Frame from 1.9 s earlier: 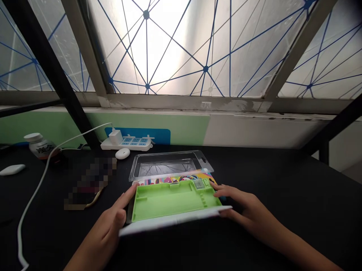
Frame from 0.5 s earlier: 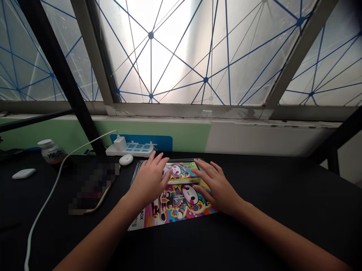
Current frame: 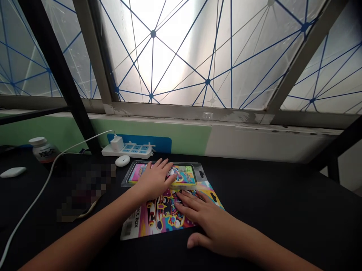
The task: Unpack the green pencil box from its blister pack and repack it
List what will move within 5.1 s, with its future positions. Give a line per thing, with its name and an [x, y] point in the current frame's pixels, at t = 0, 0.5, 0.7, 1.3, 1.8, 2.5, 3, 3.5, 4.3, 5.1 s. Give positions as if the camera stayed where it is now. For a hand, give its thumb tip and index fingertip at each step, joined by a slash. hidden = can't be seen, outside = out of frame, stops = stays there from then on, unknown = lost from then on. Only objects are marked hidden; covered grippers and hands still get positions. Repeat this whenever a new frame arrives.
green pencil box with cartoon lids: [163, 175] [156, 175] [157, 176] [160, 184] [163, 185] [162, 185] [173, 195] [177, 194] hidden [184, 173]
clear plastic blister tray: [165, 173] [160, 174] [160, 176] [161, 184] [164, 186] [165, 186] [173, 197] [177, 196] hidden hidden
colorful printed backing card: [171, 211] [187, 220] [187, 224] [228, 199] [232, 199] [242, 195] [224, 207] [232, 204] [183, 196] [186, 191]
left hand: [176, 175]/[173, 164] [160, 178]/[156, 165] [160, 179]/[156, 166] [163, 185]/[163, 176] [165, 188]/[165, 173] [164, 189]/[166, 173] [175, 191]/[177, 176] [146, 157]/[154, 159] [146, 160]/[153, 161] [161, 178]/[156, 174]
right hand: [186, 251]/[173, 205] [192, 208]/[191, 190] [192, 201]/[197, 196] [218, 178]/[228, 188] [209, 179]/[211, 184] [220, 175]/[222, 178] [204, 182]/[207, 187] [215, 197]/[212, 182] [164, 188]/[169, 172] [210, 186]/[220, 183]

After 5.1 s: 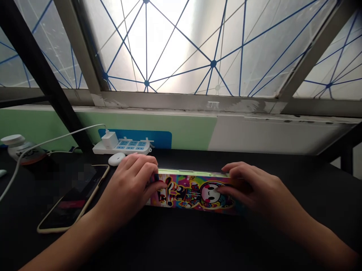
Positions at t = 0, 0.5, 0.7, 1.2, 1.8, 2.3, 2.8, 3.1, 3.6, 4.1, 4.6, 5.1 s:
green pencil box with cartoon lids: [189, 174] [180, 189] [179, 190] [188, 195] [183, 189] hidden hidden hidden [168, 192] [168, 188] [162, 177] [175, 179]
clear plastic blister tray: hidden [182, 192] [181, 193] [190, 197] [184, 190] hidden hidden hidden [169, 196] [170, 190] [165, 178] [177, 179]
colorful printed backing card: [192, 193] [185, 211] [183, 212] [191, 214] [186, 181] [184, 189] [191, 190] [205, 191] [232, 194] [235, 193] [283, 181] [193, 233]
left hand: [162, 180]/[156, 176] [172, 209]/[170, 184] [168, 203]/[168, 174] [171, 213]/[176, 175] [165, 192]/[168, 181] [171, 215]/[173, 174] [173, 217]/[170, 169] [174, 219]/[173, 170] [175, 221]/[175, 172] [160, 196]/[164, 172] [159, 180]/[155, 166] [166, 181]/[164, 165]
right hand: [222, 188]/[233, 184] [219, 209]/[217, 207] [209, 216]/[206, 205] [215, 196]/[210, 175] [215, 197]/[213, 187] [203, 217]/[194, 185] [224, 218]/[208, 187] [198, 226]/[190, 186] [208, 218]/[202, 187] [219, 209]/[198, 186] [255, 183]/[221, 166] outside/[146, 242]

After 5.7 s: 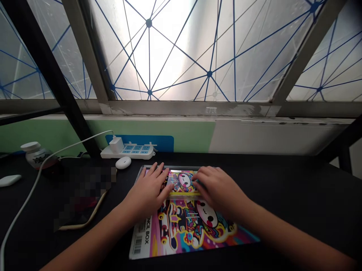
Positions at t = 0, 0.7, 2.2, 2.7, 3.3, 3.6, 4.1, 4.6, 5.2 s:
green pencil box with cartoon lids: [177, 183] [178, 183] [192, 229] [195, 235] [194, 227] [198, 226] [196, 226] [194, 225] [189, 224]
left hand: [173, 185]/[169, 169] [172, 184]/[171, 171] [146, 248]/[149, 201] [148, 256]/[142, 192] [148, 250]/[148, 206] [147, 241]/[154, 213] [146, 233]/[149, 198] [147, 249]/[149, 195] [146, 247]/[145, 189]
right hand: [194, 184]/[194, 184] [194, 191]/[195, 174] [234, 256]/[222, 218] [232, 188]/[238, 206] [248, 269]/[226, 214] [244, 228]/[230, 207] [231, 208]/[238, 223] [215, 216]/[212, 207] [186, 207]/[189, 204]

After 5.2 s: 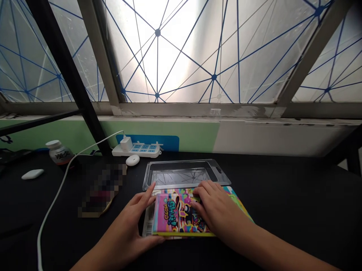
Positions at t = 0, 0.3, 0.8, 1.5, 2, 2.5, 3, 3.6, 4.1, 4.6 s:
green pencil box with cartoon lids: [195, 215] [194, 214] [196, 211] [196, 210] [192, 179] [187, 171] [187, 175] [183, 176] [177, 172] [178, 174]
colorful printed backing card: [191, 192] [191, 192] [191, 192] [191, 192] [191, 192] [191, 192] [191, 192] [197, 214] [207, 221] [216, 224]
left hand: [156, 233]/[155, 183] [159, 229]/[160, 195] [157, 235]/[157, 193] [143, 223]/[151, 191] [163, 192]/[158, 165] [168, 180]/[159, 164] [177, 174]/[171, 161] [185, 174]/[178, 162] [178, 172]/[172, 161] [179, 173]/[174, 162]
right hand: [192, 200]/[195, 198] [196, 206]/[197, 197] outside/[227, 204] [237, 221]/[230, 190] [232, 193]/[227, 171] [214, 179]/[211, 165] [213, 194]/[207, 181] [217, 253]/[194, 210] [207, 214]/[206, 195] [213, 205]/[221, 200]

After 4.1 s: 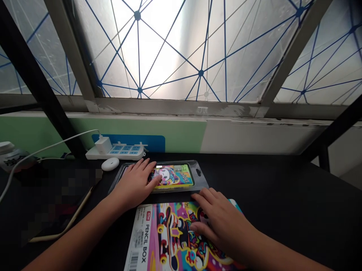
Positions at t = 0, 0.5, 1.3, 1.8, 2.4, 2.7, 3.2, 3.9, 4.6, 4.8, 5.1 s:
green pencil box with cartoon lids: [160, 176] [160, 179] [163, 188] [164, 189] [164, 187] [174, 194] [179, 194] [150, 193] hidden hidden hidden
clear plastic blister tray: [162, 177] [163, 179] [164, 189] [167, 190] [166, 189] [175, 195] [179, 195] [146, 197] hidden hidden hidden
colorful printed backing card: [188, 236] [197, 241] [238, 203] [250, 198] [242, 203] [237, 205] [245, 202] [205, 195] [190, 193] stops
left hand: [160, 176]/[156, 163] [161, 177]/[158, 164] [164, 186]/[168, 171] [165, 186]/[168, 171] [166, 188]/[168, 172] [176, 192]/[178, 177] [145, 155]/[152, 158] [139, 154]/[155, 159] [159, 167]/[159, 165] [160, 171]/[161, 169] [168, 180]/[164, 170]
right hand: [190, 224]/[190, 201] [196, 213]/[206, 207] [214, 184]/[216, 188] [225, 181]/[228, 184] [213, 181]/[216, 184] [212, 184]/[213, 184] [220, 183]/[222, 185] [182, 179]/[185, 173] [205, 174]/[206, 169] [211, 176]/[211, 175] [206, 181]/[212, 178]

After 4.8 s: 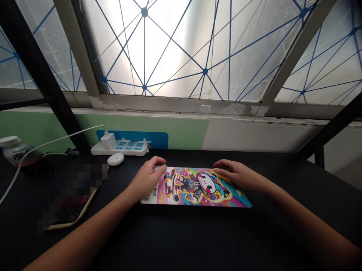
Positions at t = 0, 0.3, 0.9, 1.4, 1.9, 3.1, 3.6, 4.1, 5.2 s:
green pencil box with cartoon lids: hidden hidden [181, 177] [180, 182] [191, 184] [188, 191] hidden hidden [179, 188]
clear plastic blister tray: hidden hidden [182, 178] [181, 183] [192, 186] [189, 192] hidden hidden [180, 190]
colorful printed backing card: [193, 187] [193, 188] [181, 187] [184, 198] [192, 199] [190, 180] [187, 189] [205, 191] [241, 193]
left hand: [166, 165]/[166, 164] [173, 174]/[169, 164] [184, 192]/[182, 188] [176, 195]/[173, 169] [180, 197]/[182, 168] [183, 196]/[178, 187] [186, 204]/[182, 169] [185, 202]/[179, 170] [178, 196]/[174, 170]
right hand: [214, 170]/[214, 170] [210, 175]/[215, 173] [218, 191]/[212, 187] [211, 198]/[212, 199] [208, 181]/[206, 166] [208, 198]/[196, 182] [201, 223]/[189, 183] [213, 207]/[204, 185] [219, 219]/[197, 190]

